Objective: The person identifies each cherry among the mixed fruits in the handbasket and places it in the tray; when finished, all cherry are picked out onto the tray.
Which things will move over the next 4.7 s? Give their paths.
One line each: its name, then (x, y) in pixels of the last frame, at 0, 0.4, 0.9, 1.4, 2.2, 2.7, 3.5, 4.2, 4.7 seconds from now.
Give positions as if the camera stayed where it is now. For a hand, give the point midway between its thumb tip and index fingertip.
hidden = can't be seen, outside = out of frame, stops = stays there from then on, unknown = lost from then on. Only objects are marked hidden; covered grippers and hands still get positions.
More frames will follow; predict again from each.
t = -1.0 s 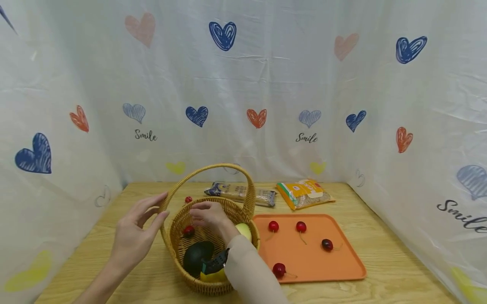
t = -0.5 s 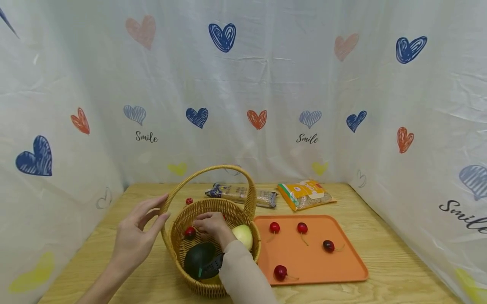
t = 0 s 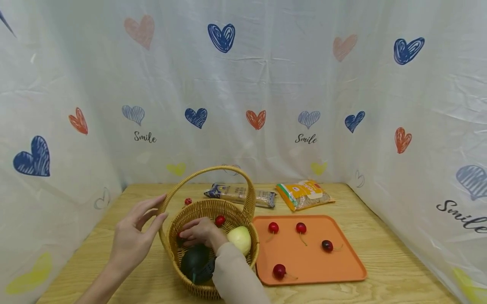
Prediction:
dark red cherry: (184, 234) (181, 235) (197, 224) (210, 220) (238, 227) (272, 232) (313, 254) (308, 264) (308, 264)
right hand: (176, 235) (175, 236) (192, 225) (206, 219) (235, 226) (270, 233) (313, 255) (306, 265) (305, 263)

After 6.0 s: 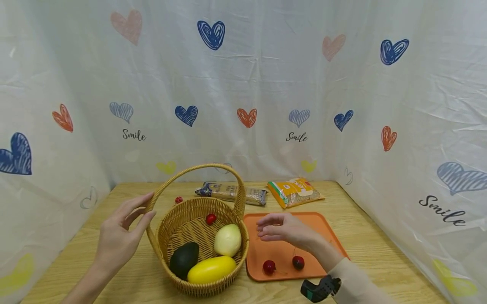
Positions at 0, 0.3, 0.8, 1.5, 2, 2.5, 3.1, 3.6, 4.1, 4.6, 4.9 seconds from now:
dark red cherry: (211, 219) (211, 219) (211, 219) hidden hidden hidden hidden hidden hidden hidden (195, 206)
right hand: (257, 231) (241, 236) (208, 229) (196, 221) (188, 216) (194, 208) (202, 209) (206, 212) (212, 213) (204, 209) (191, 203)

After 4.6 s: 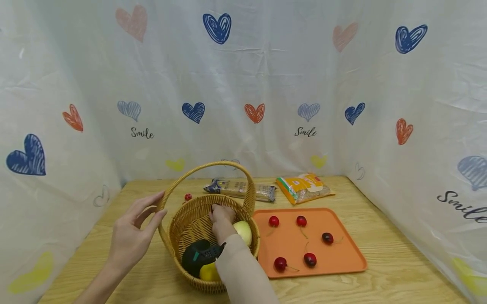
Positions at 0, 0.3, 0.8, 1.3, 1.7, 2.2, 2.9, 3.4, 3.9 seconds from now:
dark red cherry: hidden (204, 204) (203, 212) (219, 215) (239, 218) (279, 225) (343, 241) (334, 251) (334, 256)
right hand: (213, 206) (201, 200) (198, 210) (214, 214) (234, 219) (276, 227) (342, 242) (333, 254) (331, 259)

